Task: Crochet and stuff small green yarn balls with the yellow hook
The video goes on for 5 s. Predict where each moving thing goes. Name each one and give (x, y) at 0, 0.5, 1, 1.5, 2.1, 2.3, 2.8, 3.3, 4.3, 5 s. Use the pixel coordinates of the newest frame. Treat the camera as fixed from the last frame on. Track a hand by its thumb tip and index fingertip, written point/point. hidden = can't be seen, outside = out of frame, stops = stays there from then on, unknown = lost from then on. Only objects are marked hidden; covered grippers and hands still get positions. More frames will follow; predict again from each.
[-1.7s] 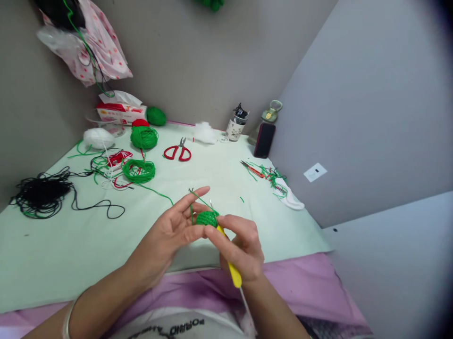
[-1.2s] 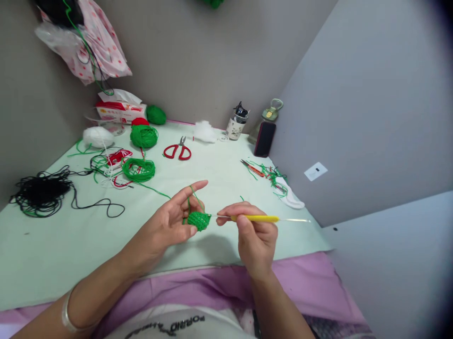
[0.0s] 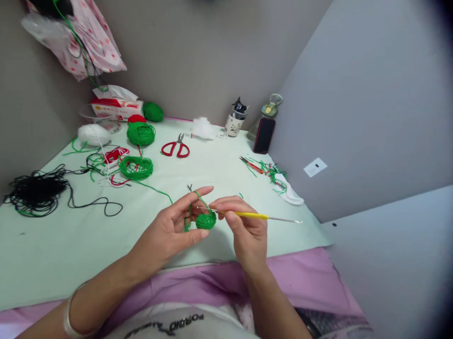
yellow-handled crochet hook: (253, 216) (254, 201) (247, 220) (235, 271) (224, 271) (245, 266) (263, 217) (257, 218) (262, 216) (252, 208)
small green crocheted ball: (206, 220) (202, 222) (201, 220) (204, 212) (210, 213) (208, 216) (201, 220) (201, 235) (209, 229) (205, 226)
left hand: (211, 229)/(212, 188) (209, 227)/(216, 193) (203, 224)/(218, 201) (209, 214)/(208, 186) (209, 208)/(207, 184) (210, 210)/(215, 187) (209, 226)/(214, 191) (202, 235)/(220, 211) (211, 224)/(221, 207) (215, 231)/(216, 202)
right hand: (229, 211)/(218, 211) (237, 205)/(224, 210) (221, 221)/(209, 223) (215, 228)/(202, 223) (211, 226)/(199, 224) (218, 229)/(205, 227) (240, 216)/(230, 216) (242, 219)/(233, 223) (243, 216)/(232, 219) (237, 211)/(226, 216)

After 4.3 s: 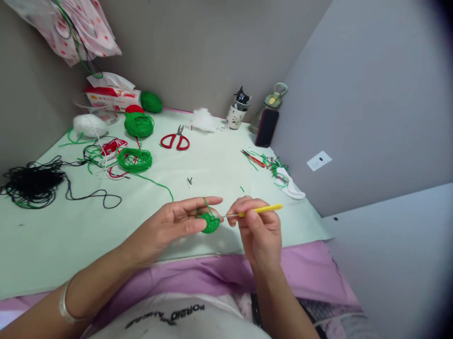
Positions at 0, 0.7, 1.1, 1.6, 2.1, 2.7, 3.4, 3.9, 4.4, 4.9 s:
yellow-handled crochet hook: (265, 209) (255, 201) (256, 211) (259, 261) (266, 238) (234, 258) (255, 211) (253, 199) (260, 205) (251, 225)
small green crocheted ball: (209, 222) (204, 219) (202, 220) (206, 212) (206, 217) (211, 217) (209, 223) (205, 221) (202, 220) (200, 219)
left hand: (211, 218)/(222, 200) (215, 224)/(216, 194) (213, 224)/(216, 195) (214, 215)/(209, 184) (211, 215)/(213, 187) (215, 214)/(216, 189) (215, 234)/(218, 192) (214, 231)/(215, 190) (208, 227)/(215, 191) (207, 225)/(213, 196)
right hand: (245, 209)/(233, 212) (239, 204)/(227, 209) (230, 214)/(218, 216) (222, 229)/(211, 220) (233, 224)/(224, 217) (221, 220)/(210, 212) (231, 210)/(221, 210) (238, 201)/(227, 207) (235, 208)/(223, 211) (222, 223)/(209, 220)

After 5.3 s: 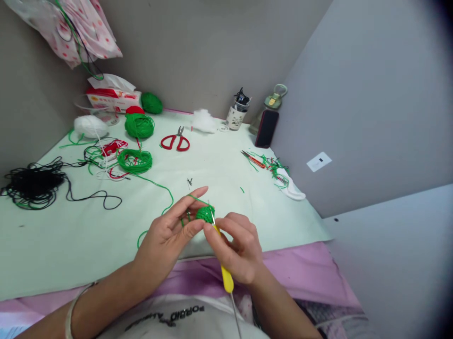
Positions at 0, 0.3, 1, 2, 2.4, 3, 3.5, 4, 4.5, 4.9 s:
yellow-handled crochet hook: (226, 275) (252, 261) (258, 210) (265, 223) (252, 251) (253, 227) (250, 205) (251, 219) (228, 270) (260, 249)
small green crocheted ball: (205, 215) (203, 221) (199, 225) (207, 220) (211, 223) (208, 228) (205, 226) (203, 227) (211, 217) (210, 225)
left hand: (207, 215)/(207, 190) (203, 216)/(214, 193) (199, 236)/(218, 202) (209, 220)/(215, 193) (210, 222)/(218, 198) (214, 240)/(218, 200) (214, 234)/(217, 198) (207, 231)/(218, 207) (208, 213)/(212, 196) (214, 221)/(218, 197)
right hand: (214, 231)/(198, 235) (218, 232)/(210, 225) (238, 210)/(230, 215) (236, 215)/(227, 213) (226, 225)/(216, 218) (225, 220)/(216, 219) (234, 208)/(222, 211) (223, 223)/(210, 225) (217, 229)/(205, 230) (231, 233)/(222, 226)

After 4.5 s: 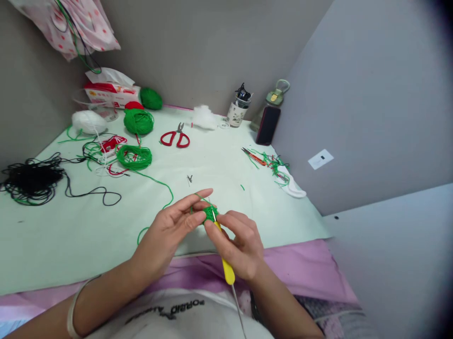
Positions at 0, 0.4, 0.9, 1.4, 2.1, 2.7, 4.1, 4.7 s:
yellow-handled crochet hook: (227, 267) (261, 246) (261, 210) (257, 220) (253, 226) (249, 214) (251, 222) (244, 213)
small green crocheted ball: (210, 214) (210, 221) (205, 221) (207, 222) (209, 215) (207, 213) (210, 224) (206, 217)
left hand: (208, 209)/(212, 192) (214, 218)/(218, 193) (207, 222)/(215, 195) (208, 214)/(221, 194) (219, 222)/(212, 189) (209, 211)/(214, 191) (214, 225)/(216, 185) (211, 219)/(209, 183)
right hand: (216, 226)/(204, 227) (231, 230)/(221, 223) (242, 210)/(234, 212) (230, 218)/(219, 216) (222, 214)/(214, 207) (220, 206)/(212, 202) (222, 215)/(217, 210) (217, 208)/(209, 204)

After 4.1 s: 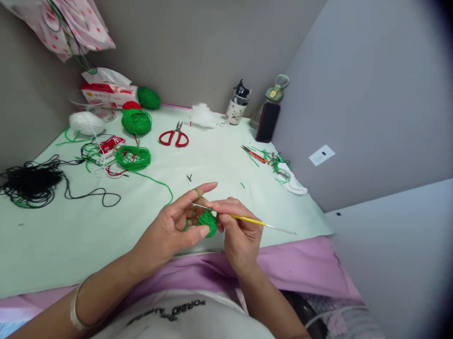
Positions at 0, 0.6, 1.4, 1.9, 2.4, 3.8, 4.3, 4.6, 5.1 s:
yellow-handled crochet hook: (250, 220) (243, 211) (254, 201) (255, 217) (254, 200) (261, 208) (259, 213) (257, 210) (256, 237)
small green crocheted ball: (208, 223) (204, 216) (203, 220) (209, 216) (202, 216) (199, 222) (208, 223) (205, 216) (203, 216)
left hand: (212, 225)/(214, 183) (209, 218)/(207, 182) (205, 213)/(210, 186) (214, 220)/(209, 181) (213, 222)/(210, 182) (205, 215)/(215, 194) (214, 221)/(218, 193) (214, 222)/(214, 191) (212, 219)/(211, 191)
right hand: (220, 214)/(215, 209) (215, 207)/(207, 203) (239, 199)/(228, 202) (226, 209)/(216, 207) (238, 200)/(225, 207) (243, 208)/(231, 211) (237, 211)/(227, 213) (234, 208)/(224, 210) (224, 223)/(212, 219)

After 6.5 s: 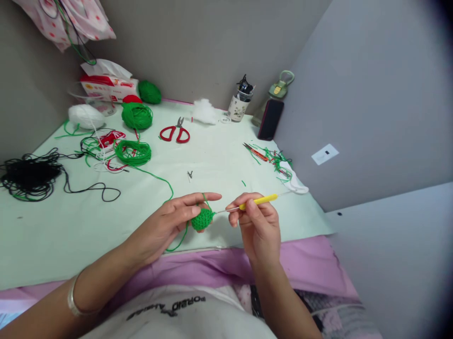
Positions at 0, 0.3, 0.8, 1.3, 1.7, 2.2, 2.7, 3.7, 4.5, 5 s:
yellow-handled crochet hook: (262, 200) (261, 210) (258, 199) (261, 212) (226, 265) (269, 228) (259, 202) (257, 203) (257, 252) (266, 216)
small green crocheted ball: (202, 219) (213, 223) (208, 220) (203, 219) (206, 211) (207, 217) (202, 222) (205, 222) (211, 217) (201, 221)
left hand: (205, 205)/(219, 197) (217, 222)/(222, 194) (218, 225)/(222, 193) (212, 223)/(221, 197) (206, 210)/(212, 189) (216, 220)/(219, 189) (207, 212)/(222, 202) (217, 225)/(221, 197) (215, 213)/(218, 191) (208, 210)/(219, 195)
right hand: (248, 198)/(237, 204) (239, 208)/(227, 211) (243, 201)/(230, 208) (232, 215)/(219, 220) (213, 225)/(201, 221) (236, 219)/(229, 214) (247, 202)/(239, 209) (237, 210)/(225, 214) (226, 227)/(220, 221) (243, 214)/(234, 214)

